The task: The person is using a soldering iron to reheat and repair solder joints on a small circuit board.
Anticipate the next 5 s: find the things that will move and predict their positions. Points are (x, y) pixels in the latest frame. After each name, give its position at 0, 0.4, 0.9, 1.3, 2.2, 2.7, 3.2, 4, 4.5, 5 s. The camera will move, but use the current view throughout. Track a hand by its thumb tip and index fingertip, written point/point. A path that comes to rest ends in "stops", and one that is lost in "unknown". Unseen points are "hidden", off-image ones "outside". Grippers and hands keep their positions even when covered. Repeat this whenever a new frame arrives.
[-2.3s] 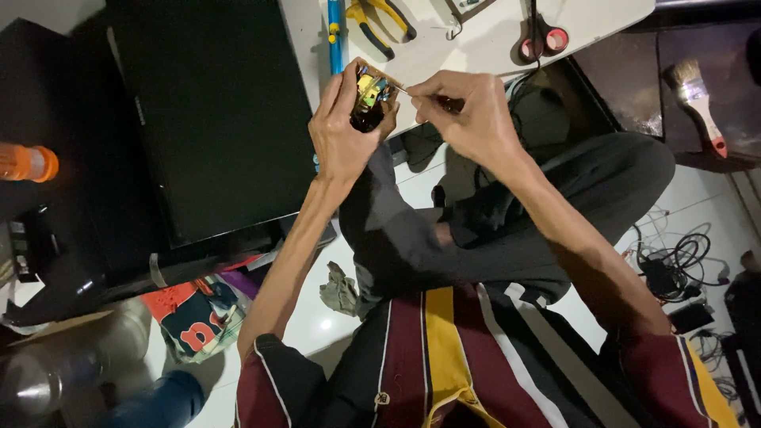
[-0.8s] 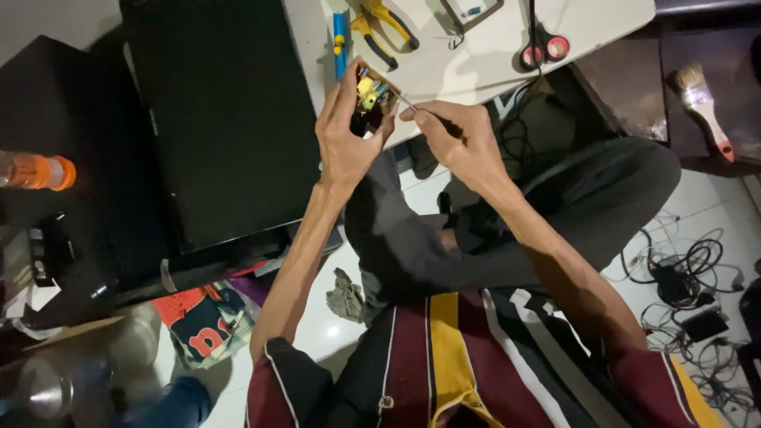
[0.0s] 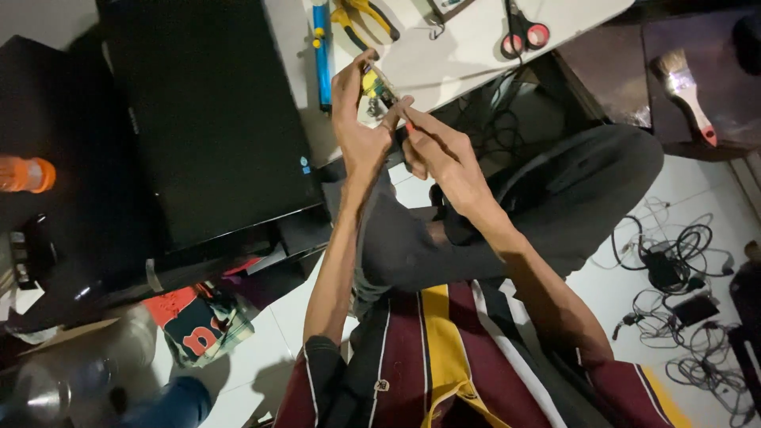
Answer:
small green circuit board: (379, 90) (386, 91) (383, 92) (381, 93) (384, 89) (382, 91) (379, 94) (386, 106) stops
small screwdriver with red collar: (410, 128) (409, 142) (402, 138) (403, 143) (402, 159) (397, 168) (398, 163) (420, 138) (431, 128) (430, 128)
left hand: (416, 101)/(373, 55) (410, 113)/(380, 62) (413, 110)/(367, 66) (410, 111)/(365, 69) (414, 116)/(358, 74) (414, 119)/(351, 83) (410, 118)/(349, 81) (416, 115)/(377, 72) stops
right hand: (415, 135)/(395, 111) (415, 138)/(402, 134) (404, 148)/(395, 139) (406, 156)/(397, 145) (401, 173)/(399, 150) (397, 181)/(397, 158) (397, 175)/(394, 154) (421, 147)/(411, 133) (433, 136)/(422, 131) (434, 134)/(422, 126)

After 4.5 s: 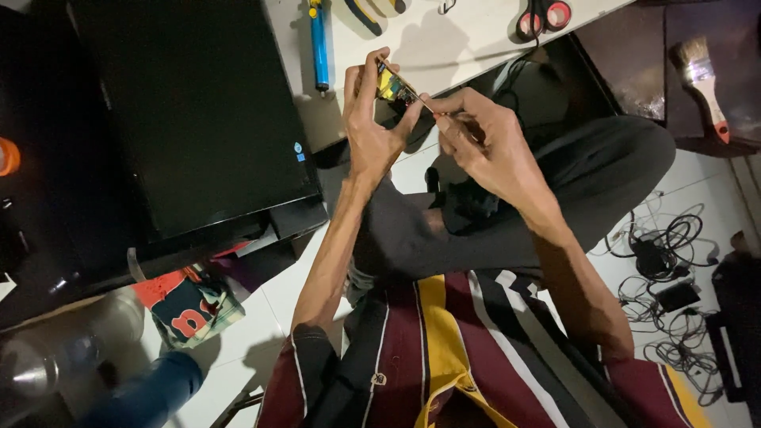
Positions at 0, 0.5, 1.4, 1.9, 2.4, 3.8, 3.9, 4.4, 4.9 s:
small green circuit board: (395, 88) (395, 87) (390, 79) (382, 68) (380, 67) (405, 45) (402, 47) (393, 50) (395, 52)
small screwdriver with red collar: (440, 115) (438, 115) (415, 150) (398, 138) (388, 134) (357, 89) (354, 92) (356, 61) hidden
left hand: (425, 102)/(382, 49) (424, 101)/(378, 50) (408, 106)/(386, 43) (406, 94)/(372, 34) (399, 97)/(368, 36) (340, 140)/(359, 72) (360, 138)/(352, 74) (363, 65)/(357, 82) (365, 58)/(351, 77)
right hand: (441, 124)/(430, 118) (443, 122)/(429, 113) (412, 123)/(401, 92) (396, 123)/(393, 80) (381, 121)/(397, 71) (395, 90)/(410, 30) (383, 94)/(411, 31) (404, 96)/(410, 30) (396, 97)/(415, 33)

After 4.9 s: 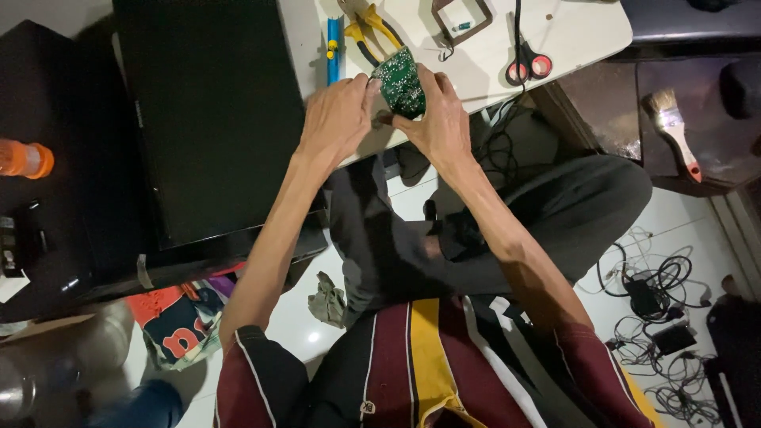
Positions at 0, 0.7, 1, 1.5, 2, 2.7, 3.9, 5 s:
small green circuit board: (400, 82) (405, 84) (418, 88) (427, 88) (428, 93) (428, 97) (421, 97) (398, 72)
small screwdriver with red collar: hidden hidden hidden hidden hidden (387, 141) (383, 147) (346, 100)
left hand: (373, 85)/(359, 101) (375, 91)/(366, 93) (379, 108)/(398, 88) (396, 131)/(408, 91) (390, 138)/(405, 117) (391, 151)/(409, 120) (391, 152)/(402, 120) (356, 91)/(362, 77)
right hand: (399, 122)/(417, 66) (402, 122)/(423, 64) (397, 115)/(431, 53) (406, 107)/(428, 64) (403, 114)/(429, 68) (400, 112)/(427, 71) (391, 116)/(421, 72) (400, 113)/(408, 49)

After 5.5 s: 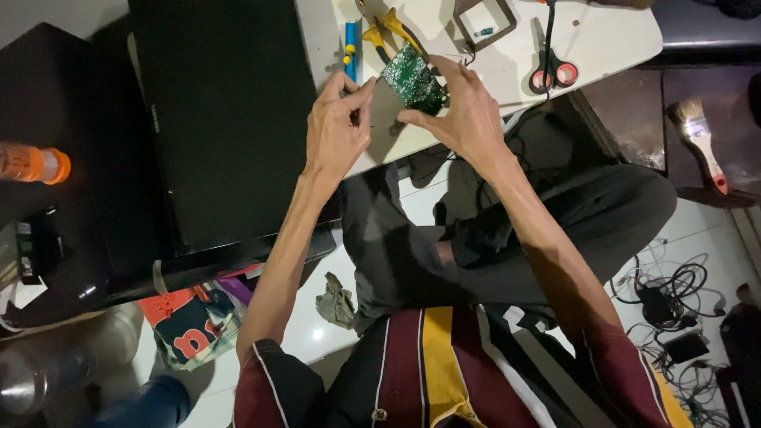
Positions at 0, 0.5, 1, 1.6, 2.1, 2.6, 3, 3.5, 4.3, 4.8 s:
small screwdriver with red collar: (358, 108) (361, 110) (366, 104) (373, 95) (374, 95) (372, 96) (375, 98) (382, 96) stops
orange soldering iron: hidden hidden (571, 4) (529, 42) (519, 42) (521, 41) (522, 37) (527, 35) (533, 37) (534, 40)
left hand: (366, 103)/(377, 83) (371, 99)/(380, 85) (375, 105)/(387, 85) (375, 102)/(390, 79) (376, 100)/(390, 81) (374, 103)/(389, 82) (375, 105)/(390, 82) (383, 105)/(393, 82) (379, 119)/(395, 81) (379, 114)/(394, 78)
right hand: (399, 120)/(430, 59) (489, 3)/outside outside/(520, 4) (539, 38)/(528, 35) (534, 36)/(519, 34) (534, 37)/(519, 35) (535, 31)/(524, 27) (539, 29)/(530, 23) (542, 27)/(533, 28) (541, 35)/(538, 25)

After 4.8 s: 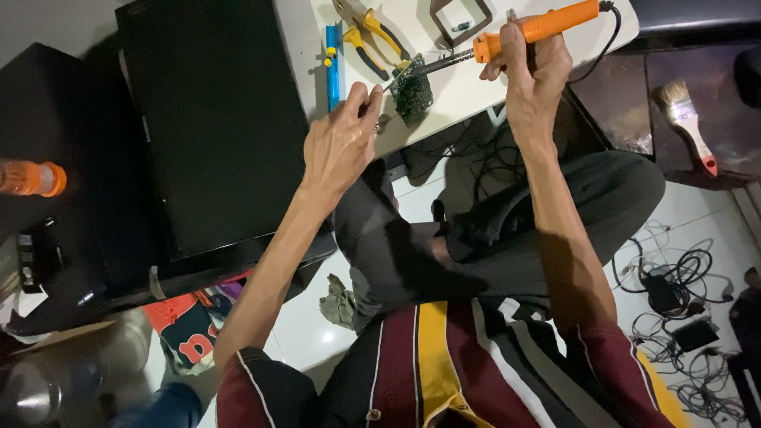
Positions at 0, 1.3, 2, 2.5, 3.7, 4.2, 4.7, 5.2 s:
orange soldering iron: (502, 39) (490, 61) (493, 62) (465, 77) (434, 79) (433, 80) (430, 78) (428, 76)
left hand: (363, 121)/(374, 86) (356, 121)/(369, 80) (352, 110)/(366, 75) (353, 110)/(365, 74) (365, 107)/(376, 103) (369, 109)/(380, 116) (372, 100)/(365, 128) (379, 99)/(365, 127)
right hand: (508, 34)/(505, 24) (485, 56)/(503, 52) (494, 57)/(495, 54) (438, 98)/(452, 96) (390, 112)/(423, 96) (392, 114)/(423, 97) (406, 121)/(419, 92) (395, 110)/(417, 90)

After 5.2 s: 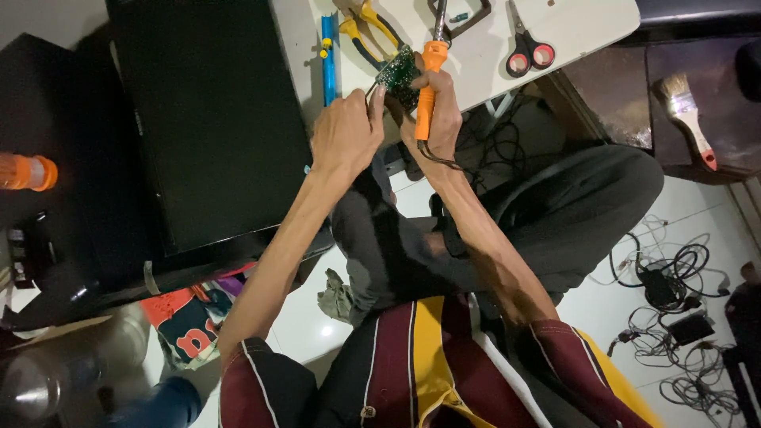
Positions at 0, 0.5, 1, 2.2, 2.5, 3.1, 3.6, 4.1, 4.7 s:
orange soldering iron: (432, 69) (432, 70) (434, 70) (472, 121) (471, 119) (476, 116) (477, 115) (480, 105) (481, 87)
right hand: (396, 103)/(420, 84) (387, 99)/(420, 87) (387, 102)/(420, 84) (481, 120)/(475, 110) (475, 110)/(471, 105) (486, 109)/(473, 97) (491, 115)/(485, 110) (497, 97)/(481, 97) (491, 79)/(490, 84)

